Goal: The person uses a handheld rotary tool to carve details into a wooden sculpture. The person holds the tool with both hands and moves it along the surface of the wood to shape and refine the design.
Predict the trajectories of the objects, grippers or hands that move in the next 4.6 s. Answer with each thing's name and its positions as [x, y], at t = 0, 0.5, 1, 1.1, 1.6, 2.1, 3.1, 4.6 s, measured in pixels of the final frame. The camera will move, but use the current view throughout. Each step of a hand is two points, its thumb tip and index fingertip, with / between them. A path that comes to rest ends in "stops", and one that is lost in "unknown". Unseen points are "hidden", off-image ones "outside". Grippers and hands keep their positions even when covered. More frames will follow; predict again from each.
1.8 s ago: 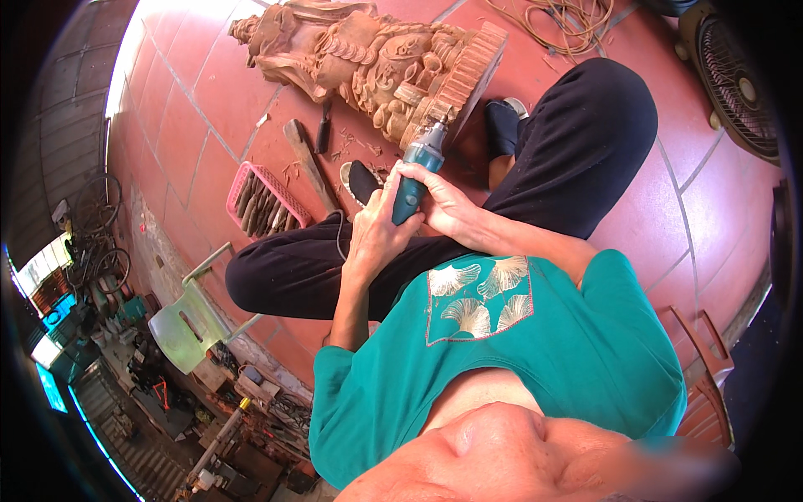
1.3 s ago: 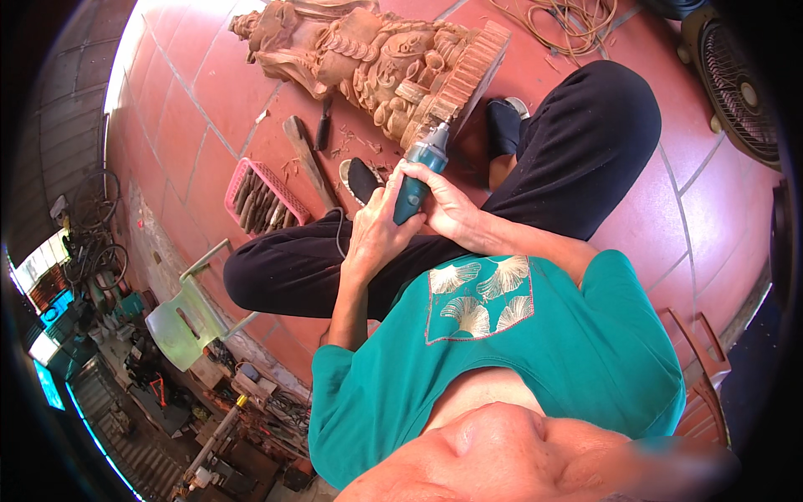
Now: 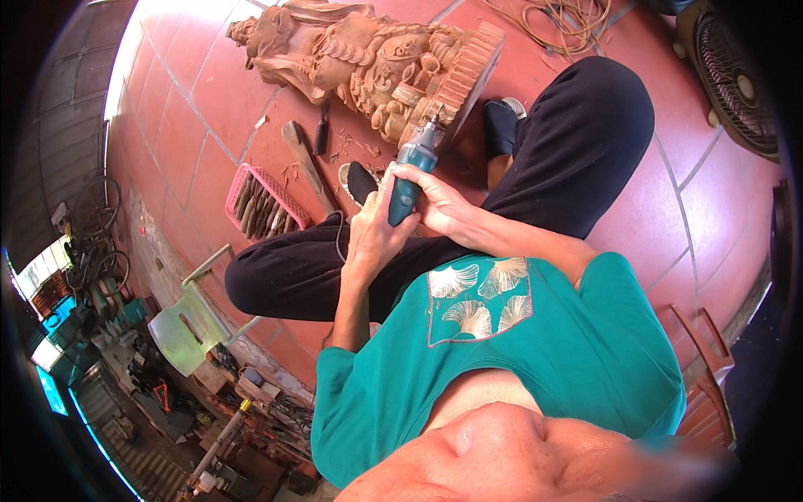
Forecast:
teal handheld rotary tool: [413, 168] [421, 170] [405, 168] [406, 169] [417, 172] [422, 173] [430, 171] [424, 167]
left hand: [415, 217]/[386, 171] [418, 222]/[393, 172] [411, 219]/[378, 164] [416, 223]/[378, 164] [426, 220]/[395, 165] [428, 219]/[397, 166] stops
right hand: [395, 166]/[391, 167] [405, 169]/[401, 172] [388, 173]/[381, 166] [388, 173]/[382, 168] [398, 173]/[395, 169] [406, 170]/[401, 165] stops

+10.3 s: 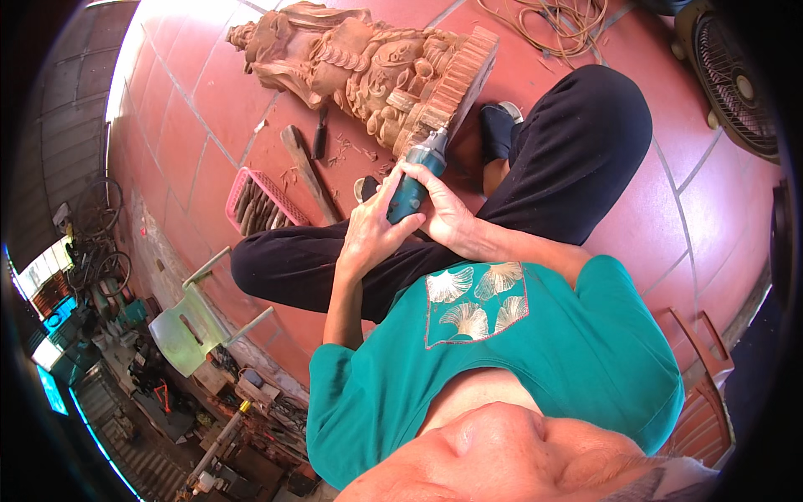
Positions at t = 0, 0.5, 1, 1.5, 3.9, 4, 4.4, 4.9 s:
teal handheld rotary tool: [420, 172] [418, 170] [412, 166] [403, 163] [396, 176] [394, 178] [403, 180] [412, 185]
left hand: [419, 220]/[394, 167] [421, 218]/[398, 163] [415, 213]/[387, 162] [414, 209]/[382, 160] [405, 234]/[369, 171] [401, 235]/[367, 170] [408, 235]/[377, 174] [414, 239]/[384, 184]
right hand: [407, 164]/[400, 168] [406, 164]/[398, 167] [397, 160]/[394, 163] [390, 159]/[388, 163] [384, 180]/[374, 181] [383, 182]/[372, 184] [388, 178]/[378, 179] [396, 183]/[386, 182]

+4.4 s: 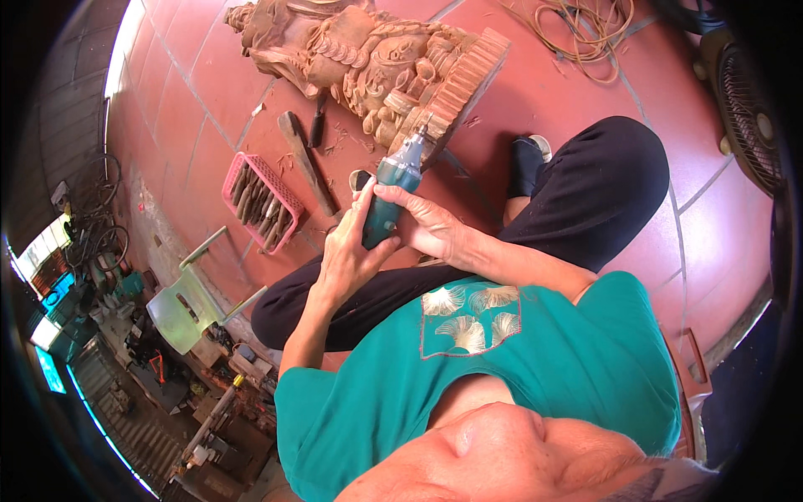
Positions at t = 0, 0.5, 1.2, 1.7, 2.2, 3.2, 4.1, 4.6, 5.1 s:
right hand: [378, 188]/[370, 185] [387, 190]/[378, 185] [393, 187]/[382, 183] [395, 184]/[382, 183] [391, 183]/[380, 182] [383, 180]/[374, 181] [378, 184]/[370, 184] [381, 183]/[374, 182] [375, 181]/[370, 178]

